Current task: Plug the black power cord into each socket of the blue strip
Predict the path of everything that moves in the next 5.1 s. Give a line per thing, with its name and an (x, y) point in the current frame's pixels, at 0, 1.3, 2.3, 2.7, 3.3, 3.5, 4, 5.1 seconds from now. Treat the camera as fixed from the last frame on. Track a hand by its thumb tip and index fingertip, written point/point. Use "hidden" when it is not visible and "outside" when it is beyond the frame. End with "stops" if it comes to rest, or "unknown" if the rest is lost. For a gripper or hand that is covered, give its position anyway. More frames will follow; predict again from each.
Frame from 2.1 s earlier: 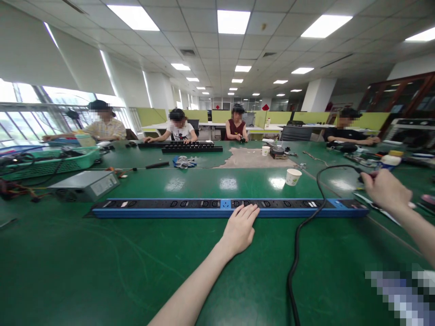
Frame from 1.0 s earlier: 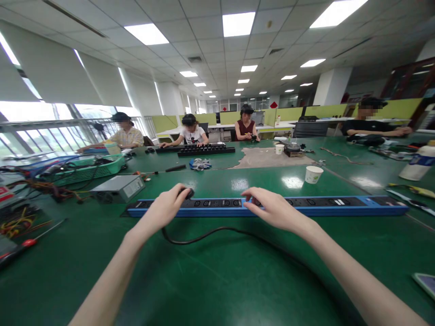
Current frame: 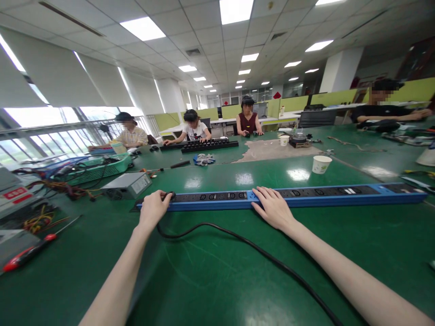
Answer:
black power cord: (228, 232) (231, 229) (233, 228) (235, 229) (221, 249) (212, 247) (200, 229) (144, 233)
left hand: (172, 194)/(168, 196) (176, 195)/(170, 199) (174, 192)/(167, 194) (175, 187)/(175, 188) (190, 197)/(198, 191) (184, 194)/(185, 188) (174, 178)/(175, 186) (146, 189)/(148, 182)
right hand: (256, 204)/(253, 190) (256, 203)/(254, 190) (255, 203)/(253, 190) (254, 204)/(252, 190) (188, 192)/(193, 198) (185, 186)/(188, 198) (176, 134)/(167, 141) (178, 182)/(184, 183)

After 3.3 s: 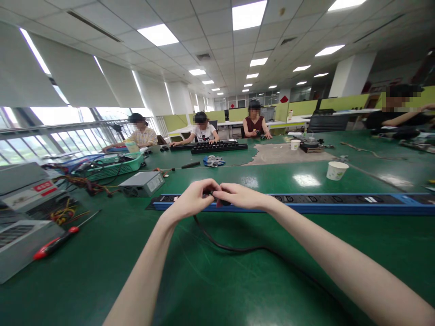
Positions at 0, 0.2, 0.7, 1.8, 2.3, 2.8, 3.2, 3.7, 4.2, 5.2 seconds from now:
black power cord: (248, 251) (238, 248) (228, 229) (165, 231) (169, 217) (168, 217) (168, 217) (171, 213) stops
left hand: (215, 198)/(222, 192) (208, 194)/(208, 189) (200, 179)/(200, 186) (167, 188)/(167, 182) (188, 200)/(195, 193) (188, 199)/(194, 192) (189, 199)/(194, 193) (189, 199)/(194, 193) (193, 201)/(199, 196) (198, 201)/(200, 198)
right hand: (215, 192)/(217, 199) (210, 186)/(212, 199) (206, 137)/(197, 143) (197, 182)/(202, 184) (192, 187)/(199, 188) (193, 190)/(201, 191) (194, 189)/(201, 192) (198, 182)/(202, 187) (203, 187)/(210, 192) (205, 181)/(211, 186)

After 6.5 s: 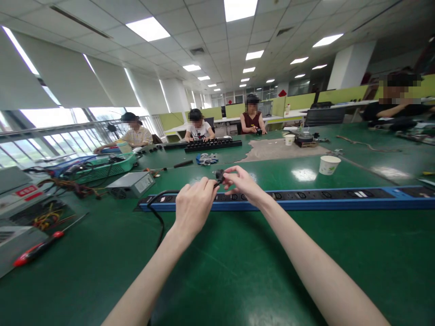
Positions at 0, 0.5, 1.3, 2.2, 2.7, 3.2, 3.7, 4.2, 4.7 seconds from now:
black power cord: (151, 206) (144, 245) (181, 266) (148, 255) (188, 227) (222, 249) (221, 249) (248, 226) (267, 243)
left hand: (217, 189)/(215, 185) (233, 237)/(221, 248) (205, 212)/(207, 197) (210, 209)/(209, 200) (249, 232)/(254, 234) (230, 216)/(232, 199) (229, 215)/(232, 199) (223, 209)/(224, 199) (234, 216)/(231, 197)
right hand: (223, 175)/(225, 173) (226, 187)/(230, 187) (214, 194)/(216, 188) (219, 177)/(224, 177) (261, 184)/(263, 184) (254, 192)/(255, 190) (255, 192)/(256, 191) (326, 157)/(327, 156) (298, 186)/(301, 186)

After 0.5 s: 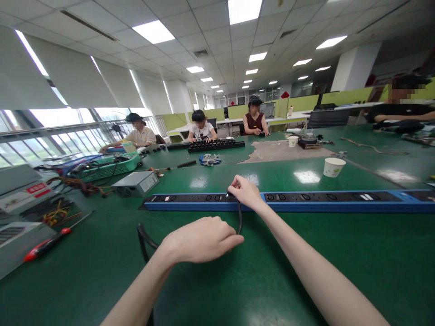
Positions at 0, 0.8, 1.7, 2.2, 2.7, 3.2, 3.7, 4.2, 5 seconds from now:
black power cord: (151, 243) (186, 264) (155, 253) (193, 226) (227, 249) (225, 248) (253, 227) (271, 244) (270, 246)
left hand: (240, 236)/(227, 247) (209, 212)/(211, 197) (214, 209)/(213, 200) (255, 232)/(260, 234) (234, 216)/(237, 200) (234, 216)/(236, 199) (228, 209)/(228, 199) (238, 216)/(235, 197) (234, 216)/(236, 197)
right hand: (231, 188)/(234, 188) (218, 194)/(221, 188) (224, 177)/(229, 178) (266, 184)/(268, 184) (259, 193)/(260, 191) (259, 192)/(261, 192) (332, 158)/(333, 157) (303, 188)/(305, 187) (298, 191)/(298, 191)

